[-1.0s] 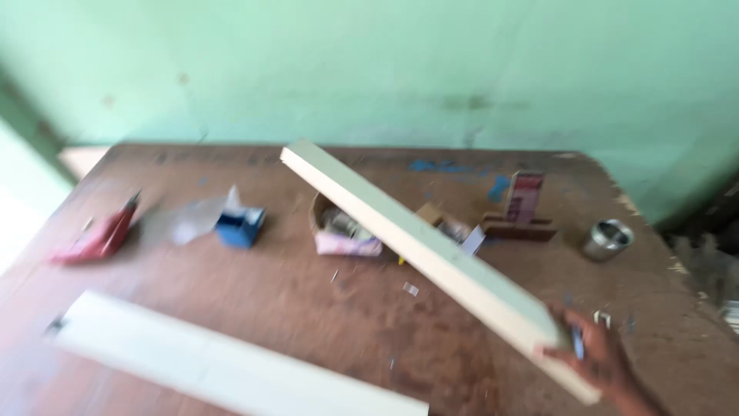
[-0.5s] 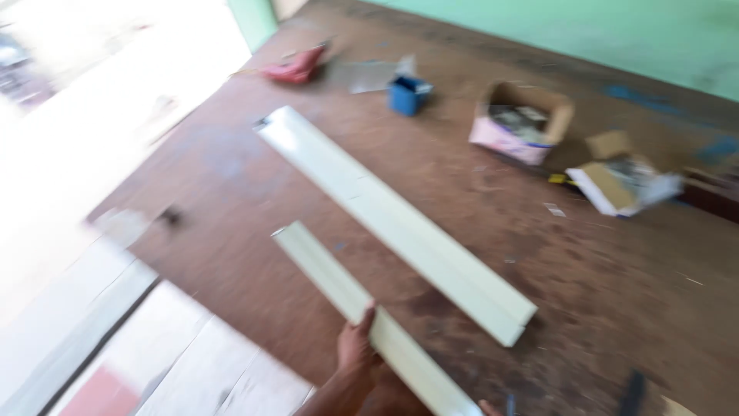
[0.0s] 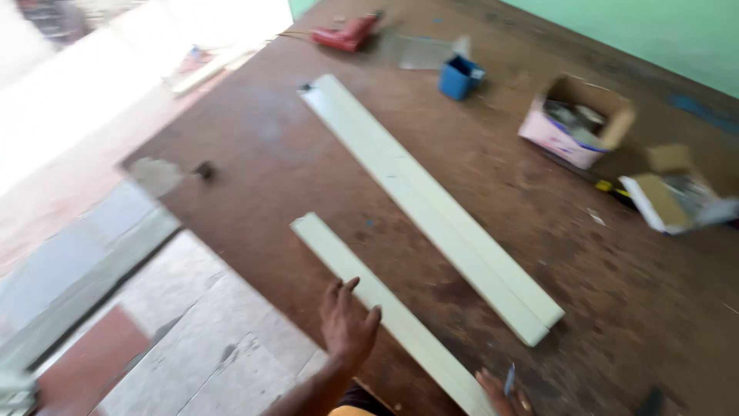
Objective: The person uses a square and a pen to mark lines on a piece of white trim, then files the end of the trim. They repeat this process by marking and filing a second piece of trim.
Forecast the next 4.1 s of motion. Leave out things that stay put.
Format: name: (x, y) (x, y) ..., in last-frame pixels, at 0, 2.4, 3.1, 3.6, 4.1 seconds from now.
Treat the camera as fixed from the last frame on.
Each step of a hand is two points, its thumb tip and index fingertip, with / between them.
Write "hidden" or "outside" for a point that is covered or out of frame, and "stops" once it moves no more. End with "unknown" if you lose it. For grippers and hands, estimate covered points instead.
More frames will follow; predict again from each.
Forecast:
short white trim piece: (390, 314) (263, 226) stops
short white trim piece: (385, 321) (258, 233) stops
metal file with yellow and black handle: (606, 187) (299, 217) (127, 163) (120, 150) (124, 149)
left hand: (373, 310)/(346, 282) (276, 256)/(286, 224) (287, 255)/(295, 214) stops
right hand: outside/(485, 384) (353, 259)/(348, 240) (216, 193)/(210, 182) (205, 186)/(203, 176) (204, 179)/(204, 170)

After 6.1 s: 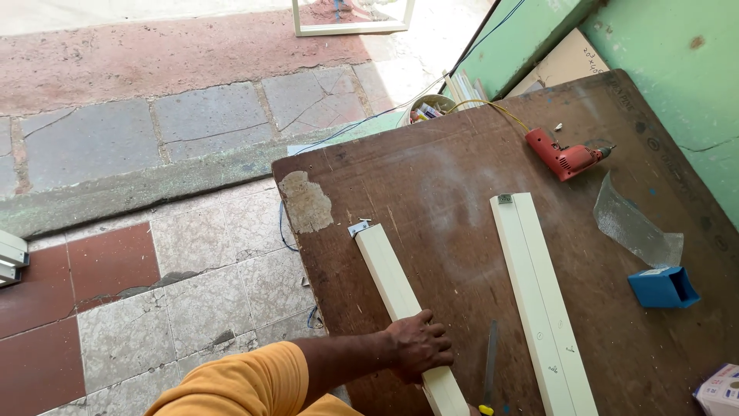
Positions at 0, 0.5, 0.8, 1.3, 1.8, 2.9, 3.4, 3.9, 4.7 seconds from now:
short white trim piece: (412, 324) (412, 321) (410, 321) (397, 320) (424, 352) (443, 347) (469, 366) (479, 371) (482, 386)
short white trim piece: (403, 327) (402, 324) (402, 324) (389, 324) (419, 356) (437, 351) hidden hidden (476, 390)
metal file with yellow and black handle: hidden (485, 360) (412, 293) (380, 264) (531, 391) outside outside outside outside
left hand: (421, 388)/(446, 359) (426, 386)/(444, 357) (421, 381)/(433, 356) (415, 387)/(447, 361) (416, 385)/(445, 359) outside outside outside outside

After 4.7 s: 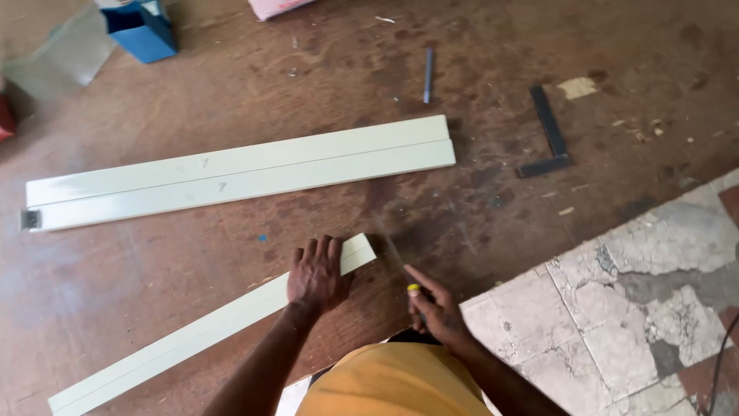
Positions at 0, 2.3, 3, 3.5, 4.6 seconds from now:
short white trim piece: (217, 324) (178, 382) (157, 403) (176, 382) (223, 326)
short white trim piece: (221, 332) (183, 391) (161, 410) (181, 389) (227, 351)
metal file with yellow and black handle: (409, 281) (212, 323) (88, 415) outside (132, 293)
left hand: (359, 274)/(339, 240) (227, 385)/(196, 354) (205, 408)/(187, 380) (212, 374)/(188, 361) (234, 345)/(198, 302)
right hand: (411, 291)/(409, 265) (224, 352)/(190, 345) outside outside (361, 323)/(335, 291)

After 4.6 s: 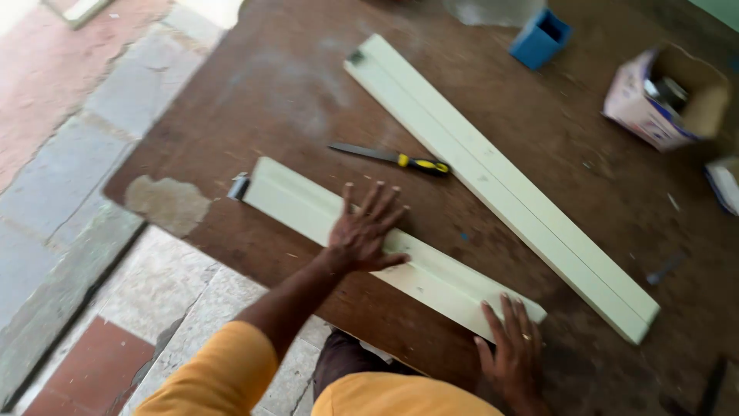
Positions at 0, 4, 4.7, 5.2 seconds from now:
short white trim piece: (395, 239) (275, 125) stops
short white trim piece: (379, 257) (262, 147) (254, 142) (258, 142)
metal file with yellow and black handle: (389, 158) (389, 158) (264, 98) (86, 69)
left hand: (412, 264)/(408, 209) (316, 158)/(307, 133) (326, 156)/(318, 137) unknown
right hand: (481, 343)/(493, 304) (447, 175)/(449, 146) (292, 115)/(279, 87) (132, 86)/(112, 75)

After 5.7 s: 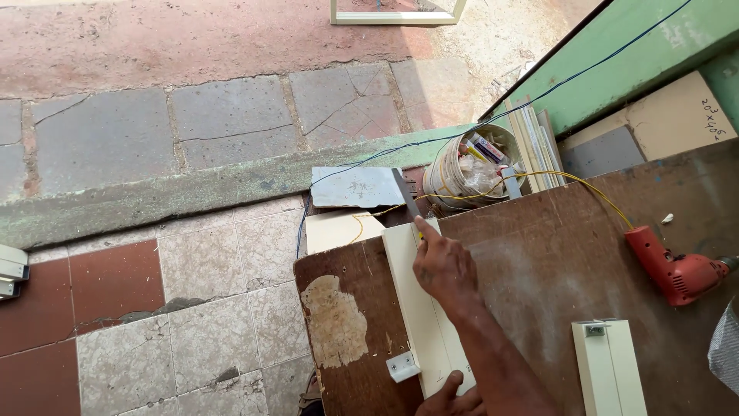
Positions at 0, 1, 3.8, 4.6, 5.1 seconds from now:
short white trim piece: (450, 324) (442, 320) (454, 331) (451, 339) (450, 343)
short white trim piece: (423, 327) (413, 327) (425, 336) (423, 346) (422, 349)
metal file with yellow and black handle: (416, 217) (442, 214) (425, 264) (441, 266) (439, 265)
left hand: outside/(496, 403) outside/(488, 404) outside outside outside
right hand: (423, 249)/(420, 224) (444, 249)/(444, 223) (438, 294)/(432, 263) (449, 291)/(443, 264) (452, 275)/(448, 249)

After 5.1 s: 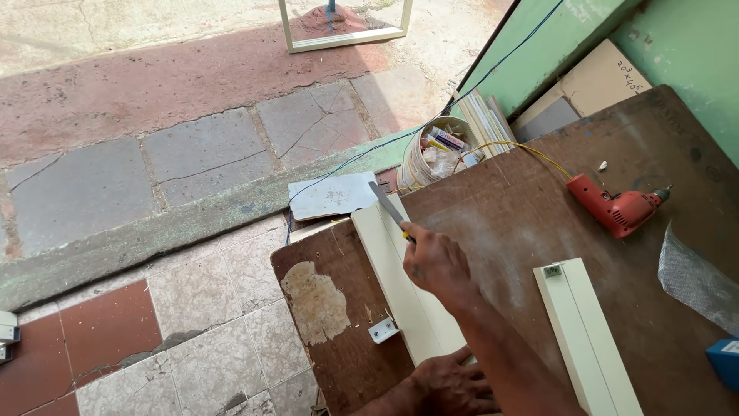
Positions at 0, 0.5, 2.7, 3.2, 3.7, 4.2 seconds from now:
short white trim piece: (434, 305) (452, 295) (460, 366) (454, 391) (456, 392) (459, 414)
short white trim piece: (410, 315) (429, 307) (435, 370) outside (448, 409) (441, 414)
metal file with yellow and black handle: (401, 224) outside outside stops
left hand: (480, 409)/(507, 391) outside/(512, 378) (485, 380)/(434, 333) (459, 401)/(430, 359) outside/(421, 370) outside
right hand: (414, 232)/(409, 213) outside outside outside outside outside

